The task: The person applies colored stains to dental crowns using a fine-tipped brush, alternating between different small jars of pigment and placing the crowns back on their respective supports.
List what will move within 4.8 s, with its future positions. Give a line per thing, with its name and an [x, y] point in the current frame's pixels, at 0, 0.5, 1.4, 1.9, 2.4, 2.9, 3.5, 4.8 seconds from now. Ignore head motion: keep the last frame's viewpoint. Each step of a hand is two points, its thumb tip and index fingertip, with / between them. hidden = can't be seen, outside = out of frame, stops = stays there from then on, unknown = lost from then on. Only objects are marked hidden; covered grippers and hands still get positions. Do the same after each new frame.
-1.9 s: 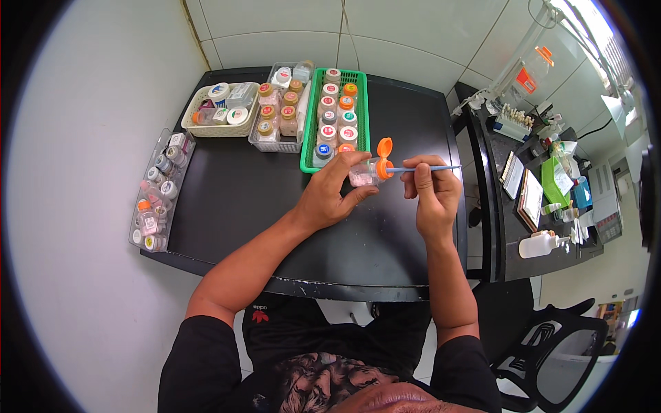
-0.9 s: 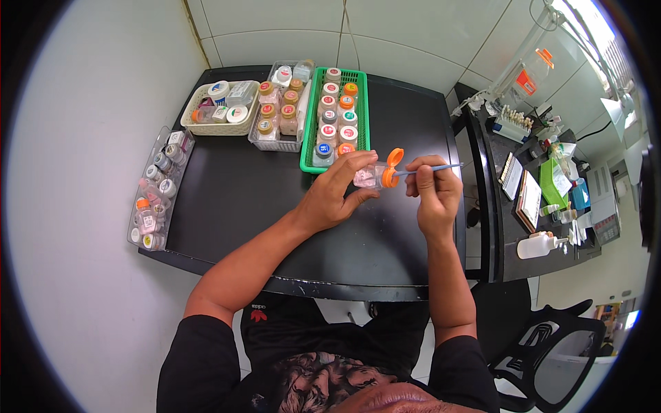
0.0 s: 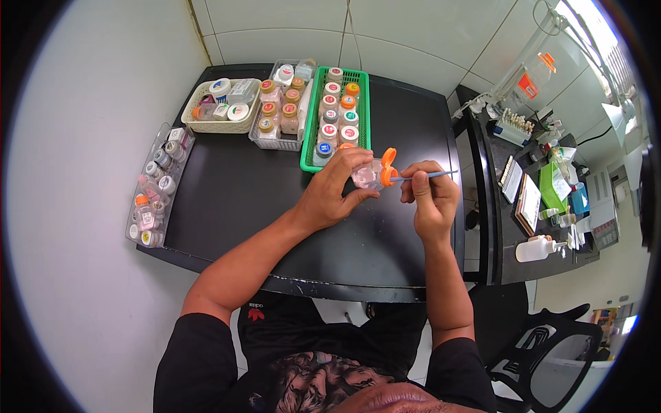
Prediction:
small clear bottle of pink powder with orange flip cap: [374, 174] [371, 175] [359, 174] [370, 172] [372, 167] [369, 163] [369, 161] [374, 170]
thin light-blue stick tool: [420, 177] [422, 174] [400, 200] [421, 173] [426, 166] [425, 166] [418, 168] [423, 172]
left hand: [375, 195]/[370, 156] [375, 196]/[371, 152] [361, 182]/[360, 152] [369, 186]/[367, 150] [369, 184]/[363, 144] [367, 178]/[363, 140] [363, 174]/[359, 141] [367, 182]/[368, 146]
right hand: [411, 168]/[401, 173] [412, 165]/[403, 169] [384, 189]/[386, 185] [413, 165]/[402, 166] [429, 158]/[413, 159] [426, 159]/[410, 157] [421, 161]/[404, 160] [423, 165]/[408, 164]

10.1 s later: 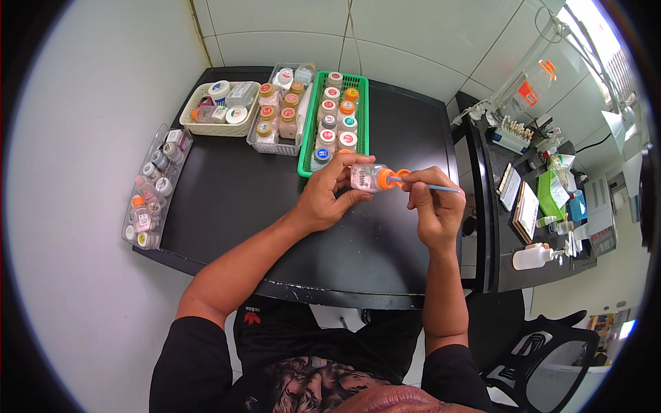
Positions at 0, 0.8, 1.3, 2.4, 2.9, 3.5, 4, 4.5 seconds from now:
small clear bottle of pink powder with orange flip cap: [370, 178] [369, 173] [370, 177] [355, 181] [350, 182] [347, 174] [347, 176] [345, 184]
thin light-blue stick tool: [421, 185] [421, 185] [424, 184] [395, 223] [386, 221] [389, 221] [387, 226] [380, 224]
left hand: [367, 195]/[370, 158] [365, 184]/[365, 150] [366, 192]/[372, 157] [367, 198]/[365, 157] [363, 190]/[358, 160] [357, 191]/[355, 155] [356, 186]/[353, 157] [362, 197]/[351, 161]
right hand: [417, 175]/[406, 178] [412, 177]/[402, 176] [412, 175]/[403, 177] [368, 212]/[374, 202] [364, 210]/[371, 196] [367, 218]/[377, 204] [362, 222]/[376, 209] [358, 214]/[368, 200]

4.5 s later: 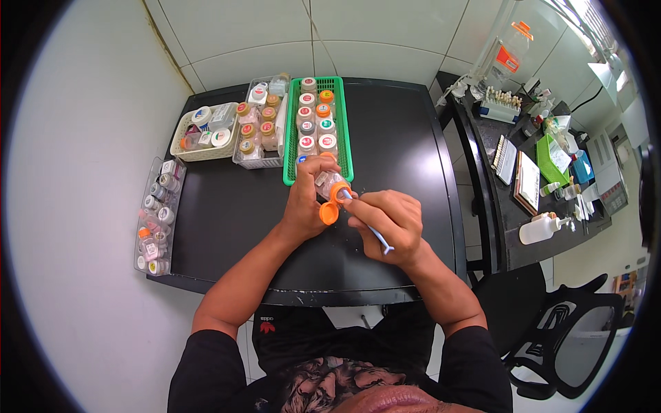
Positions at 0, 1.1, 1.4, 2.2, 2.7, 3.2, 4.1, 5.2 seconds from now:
small clear bottle of pink powder with orange flip cap: [332, 187] [341, 185] [341, 185] [343, 178] [346, 177] [346, 175] [347, 179] [350, 171]
thin light-blue stick tool: [367, 222] [380, 211] [380, 211] [386, 205] [396, 189] [402, 182] [406, 187] [399, 185]
left hand: [351, 197]/[333, 164] [343, 190]/[340, 164] [343, 190]/[341, 162] [346, 197]/[343, 152] [355, 195]/[341, 155] [351, 185]/[342, 146] [349, 193]/[345, 155] [349, 187]/[346, 148]
right hand: [344, 215]/[349, 200] [354, 202]/[358, 194] [358, 201]/[360, 196] [364, 194]/[368, 186] [376, 181]/[373, 177] [383, 177]/[378, 176] [382, 180]/[377, 181] [383, 177]/[380, 173]

